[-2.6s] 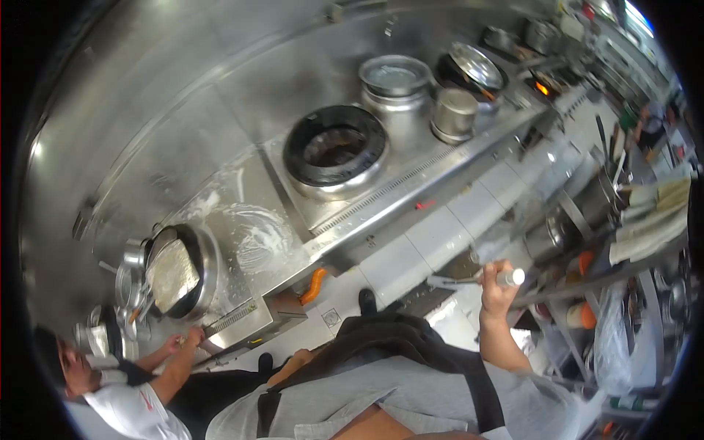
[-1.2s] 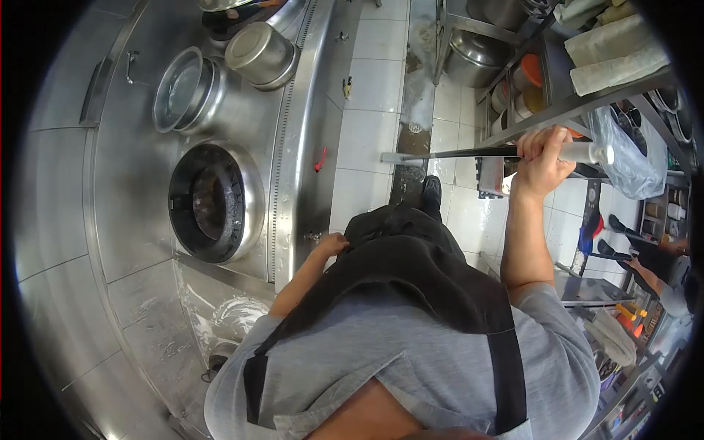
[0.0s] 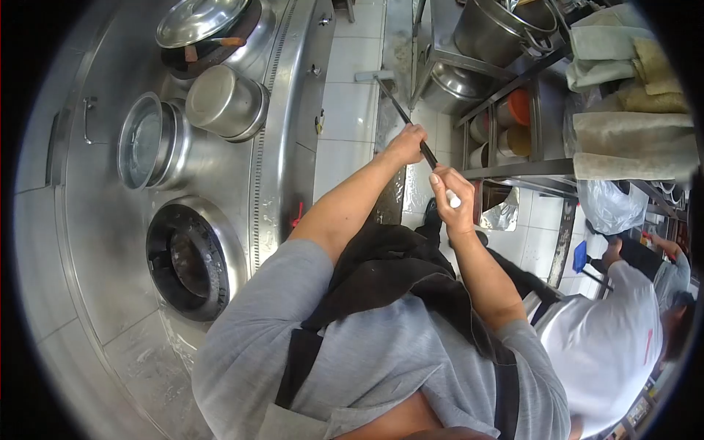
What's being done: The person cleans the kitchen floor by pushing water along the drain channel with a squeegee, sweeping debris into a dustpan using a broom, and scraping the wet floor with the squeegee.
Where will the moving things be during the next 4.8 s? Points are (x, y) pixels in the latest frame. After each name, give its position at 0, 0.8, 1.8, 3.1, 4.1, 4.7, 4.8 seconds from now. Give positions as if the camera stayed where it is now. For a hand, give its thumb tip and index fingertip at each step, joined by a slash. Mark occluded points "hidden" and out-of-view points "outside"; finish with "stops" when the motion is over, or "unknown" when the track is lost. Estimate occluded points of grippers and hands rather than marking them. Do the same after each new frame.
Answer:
long black-handled floor squeegee: (415, 132) (436, 199) (452, 177) (441, 193) (426, 203) (429, 190) (431, 199)
left hand: (425, 148)/(424, 139) (447, 198)/(440, 194) (453, 184)/(448, 180) (452, 197)/(447, 192) (440, 200)/(432, 198) (445, 200)/(443, 192) (450, 210)/(449, 201)
right hand: (433, 176)/(437, 179) (477, 287)/(473, 295) (532, 234)/(518, 250) (495, 251)/(508, 242) (474, 291)/(475, 297) (484, 233)/(476, 252) (506, 247)/(497, 275)

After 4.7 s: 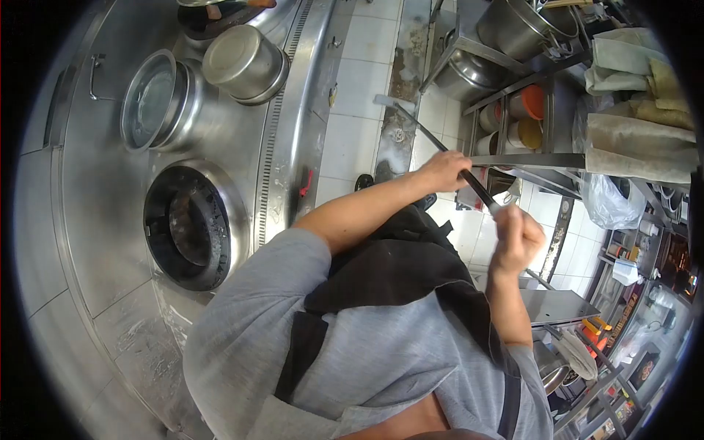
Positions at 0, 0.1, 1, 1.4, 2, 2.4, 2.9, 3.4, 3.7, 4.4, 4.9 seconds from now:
long black-handled floor squeegee: (454, 163) (456, 171) (409, 160) (419, 159) (428, 149) (442, 140) (455, 139) (461, 150) (455, 154) (467, 158) (475, 168)
left hand: (463, 176)/(462, 168) (468, 186)/(467, 177) (418, 167)/(411, 164) (444, 166)/(435, 167) (443, 158)/(433, 158) (456, 144)/(446, 143) (466, 143)/(456, 144) (465, 155)/(460, 153) (462, 156)/(455, 156) (471, 162)/(464, 161) (471, 173)/(468, 172)
right hand: (512, 204)/(502, 221) (532, 216)/(522, 243) (508, 199)/(511, 221) (593, 202)/(577, 223) (565, 174)/(557, 209) (519, 201)/(518, 227) (553, 212)/(546, 238) (566, 225)/(559, 249) (537, 211)/(538, 234) (569, 221)/(563, 246) (582, 207)/(572, 234)

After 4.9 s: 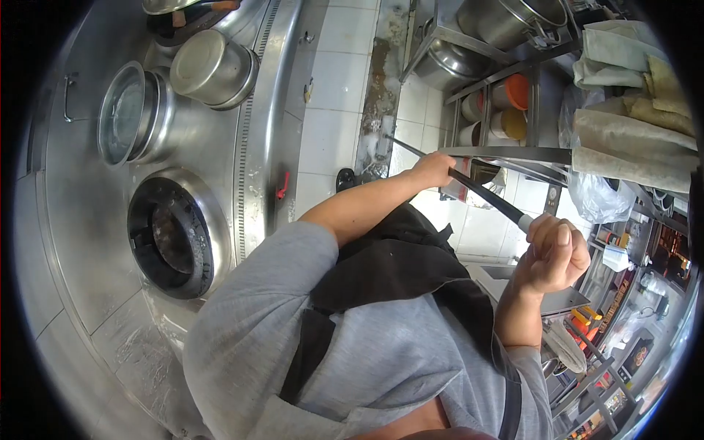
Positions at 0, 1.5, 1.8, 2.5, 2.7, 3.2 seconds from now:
long black-handled floor squeegee: (450, 172) (456, 103) (461, 102) hidden hidden hidden
left hand: (450, 171)/(447, 169) (318, 235)/(315, 238) (342, 243)/(337, 247) (339, 290)/(341, 289) (342, 294)/(344, 293) unknown
right hand: (563, 228)/(551, 254) (551, 43)/(550, 47) (450, 119)/(457, 108) (220, 136)/(223, 132) (185, 168)/(190, 163) unknown

